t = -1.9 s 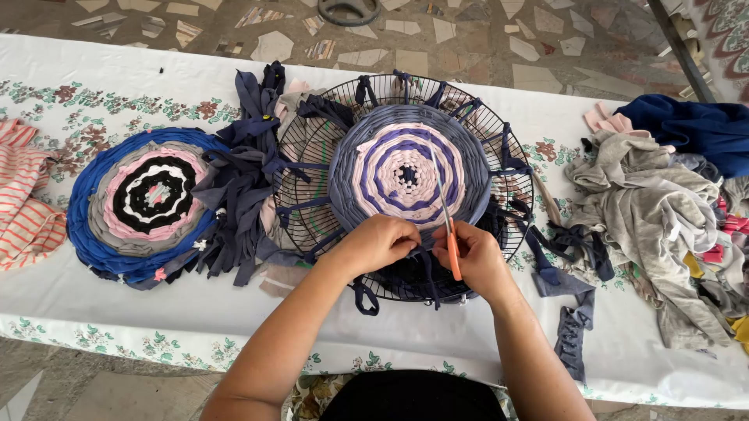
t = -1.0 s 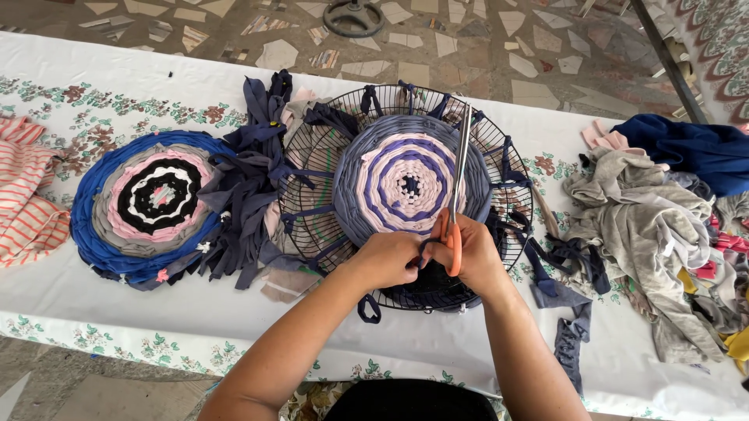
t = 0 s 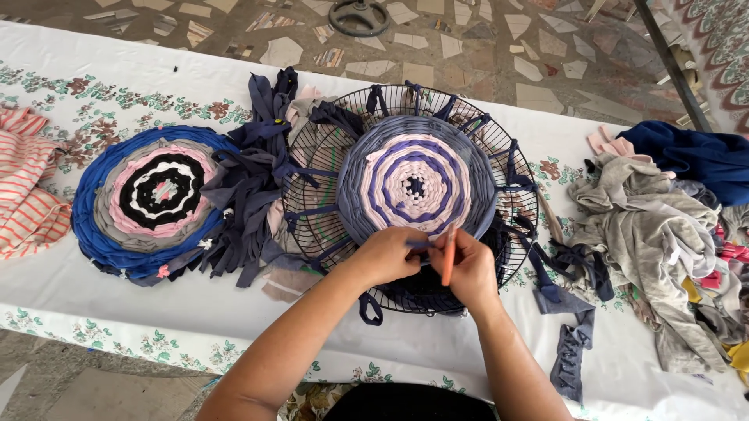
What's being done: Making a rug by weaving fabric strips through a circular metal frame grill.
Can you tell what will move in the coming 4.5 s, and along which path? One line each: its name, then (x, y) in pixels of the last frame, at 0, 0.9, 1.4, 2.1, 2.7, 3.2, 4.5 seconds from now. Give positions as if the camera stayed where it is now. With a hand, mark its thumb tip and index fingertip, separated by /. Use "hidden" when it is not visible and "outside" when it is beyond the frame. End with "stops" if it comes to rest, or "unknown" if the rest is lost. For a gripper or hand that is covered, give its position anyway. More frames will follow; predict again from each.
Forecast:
orange-handled scissors: (451, 243) (490, 215) (492, 215) (488, 254) (452, 263) (440, 259) (486, 284)
navy fabric strip: (421, 246) (434, 252) (431, 249) (409, 225) (406, 225) (407, 227) (401, 214)
left hand: (417, 262)/(426, 246) (418, 271)/(416, 262) (417, 259)/(423, 246) (410, 240)/(408, 236) (414, 244)/(411, 221) (415, 245)/(410, 225) (399, 210)/(407, 216)
right hand: (429, 255)/(434, 248) (447, 241)/(457, 245) (449, 238)/(459, 241) (493, 291)/(510, 257) (466, 292)/(479, 259) (447, 287)/(469, 253) (482, 313)/(505, 308)

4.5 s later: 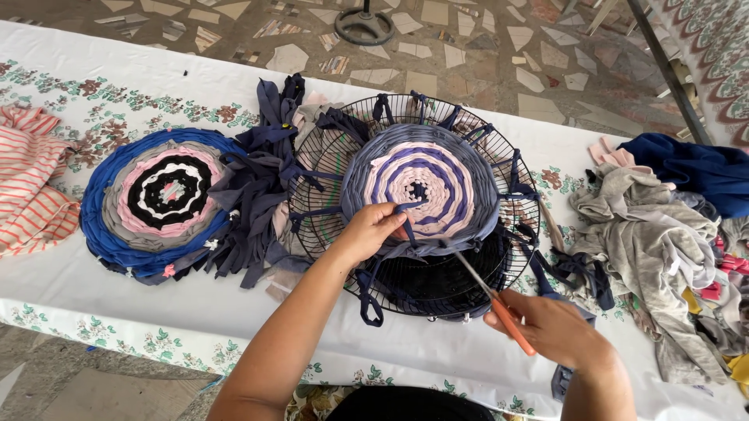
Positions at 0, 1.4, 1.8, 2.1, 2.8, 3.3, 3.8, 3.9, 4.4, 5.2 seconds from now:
orange-handled scissors: (489, 292) (472, 305) (466, 304) (457, 303) (454, 303) stops
navy fabric strip: (406, 221) (406, 218) (406, 217) (406, 215) (409, 216) (410, 216) (413, 214) (413, 214) (414, 210) (421, 210)
right hand: (485, 320)/(508, 317) (479, 323)/(485, 344) (476, 323)/(475, 344) (466, 322)/(466, 346) (460, 324)/(456, 339) (459, 324)/(456, 340) (457, 324)/(456, 342) (456, 327)/(452, 340) stops

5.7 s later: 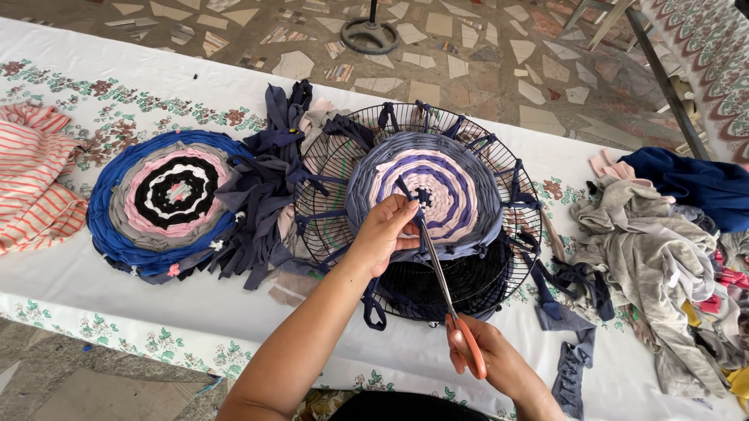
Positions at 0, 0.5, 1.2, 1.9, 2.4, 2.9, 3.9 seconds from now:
orange-handled scissors: (448, 304) (448, 302) (447, 303) (446, 298) (445, 298) (444, 293) (450, 285)
navy fabric strip: (417, 210) (415, 209) (415, 212) (416, 209) (415, 203) (418, 207) (425, 226)
left hand: (415, 204)/(416, 210) (410, 208)/(413, 211) (411, 209)/(412, 213) (411, 211)/(418, 215) (412, 202)/(416, 201) (413, 202)/(416, 201) (425, 216)/(428, 223)
right hand: (450, 329)/(446, 339) (450, 324)/(450, 341) (450, 324)/(448, 342) (446, 323)/(445, 335) (445, 328)/(448, 339) (445, 324)/(443, 333) (450, 308)/(447, 322)

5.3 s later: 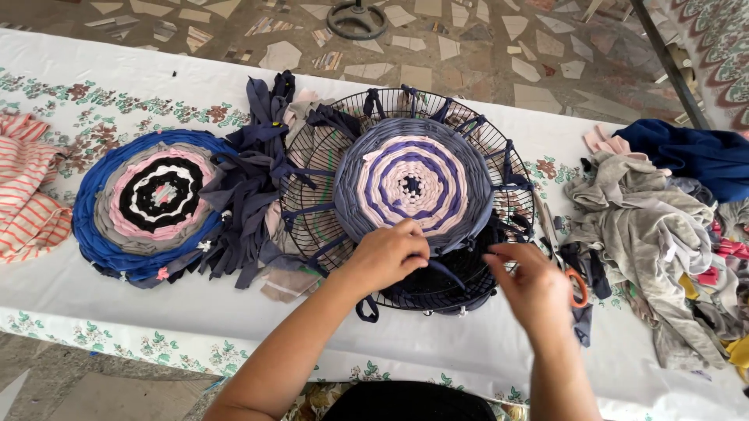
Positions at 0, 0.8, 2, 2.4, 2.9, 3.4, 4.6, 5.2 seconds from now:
navy fabric strip: (439, 267) (420, 250) (415, 263) (418, 257) (415, 251) (411, 266) (409, 252) (409, 259)
left hand: (423, 265)/(422, 259) (414, 253)/(413, 246) (400, 277)/(406, 263) (406, 262)/(405, 255) (405, 257)/(404, 255) (373, 263)/(381, 246) (400, 255)/(399, 248) (399, 251)/(401, 251)
right hand: (487, 259)/(497, 248) (427, 262)/(424, 255) (426, 270)/(427, 260) (428, 276)/(432, 264) (420, 272)/(423, 266) (429, 303)/(434, 298) (414, 261)/(422, 265) (412, 265)/(425, 265)

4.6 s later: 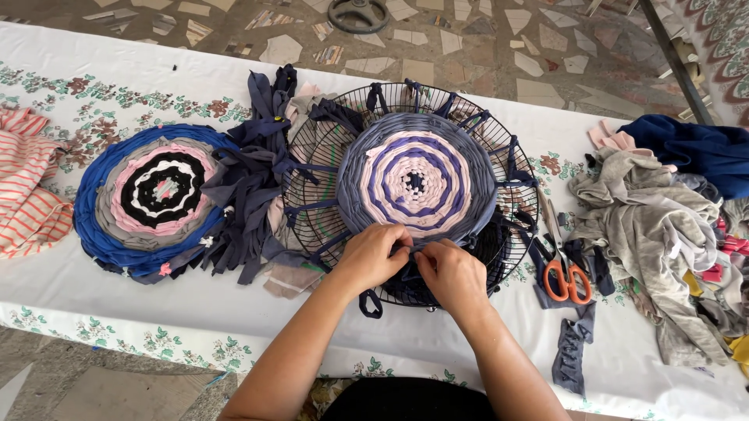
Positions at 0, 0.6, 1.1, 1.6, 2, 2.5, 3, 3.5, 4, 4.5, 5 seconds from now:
navy fabric strip: (414, 249) (413, 255) (419, 259) (418, 268) (415, 271) (421, 255) (417, 251) (413, 249) (409, 258) (404, 246) (409, 255)
left hand: (405, 252)/(403, 245) (404, 248)/(406, 248) (408, 255)/(413, 251) (406, 251)/(404, 242) (390, 255)/(385, 248) (404, 270)/(411, 260) (411, 268)/(411, 252) (408, 262)/(403, 252) (405, 253)/(408, 251) (402, 259)/(395, 252) (409, 260)/(405, 261)
right hand: (419, 257)/(427, 262) (417, 262)/(430, 262) (424, 282)/(431, 267) (438, 299)/(441, 293) (439, 333)/(439, 324) (433, 247)/(436, 249) (412, 230)/(414, 234) (412, 227)/(415, 230) (420, 277)/(421, 273) (406, 232)/(410, 235) (415, 256)/(422, 244)

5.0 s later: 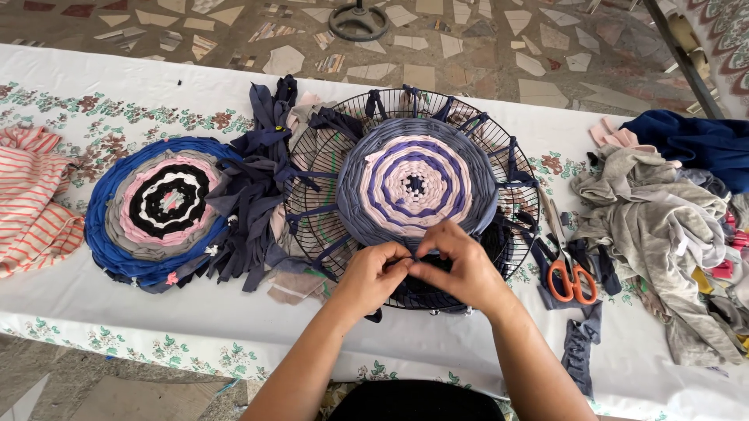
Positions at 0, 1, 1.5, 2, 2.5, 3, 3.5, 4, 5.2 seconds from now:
left hand: (410, 265)/(407, 265) (390, 263)/(382, 262) (418, 293)/(404, 293) (398, 272)/(389, 272) (394, 268)/(386, 269) (423, 259)/(421, 256) (409, 249)/(416, 246) (407, 267)/(412, 258) (364, 251)/(369, 245)
right hand: (416, 260)/(423, 249) (453, 262)/(465, 274) (444, 265)/(449, 279) (452, 238)/(459, 260) (457, 235)/(458, 254) (430, 261)/(430, 257) (416, 284)/(427, 281) (415, 241)/(414, 252) (463, 284)/(465, 278)

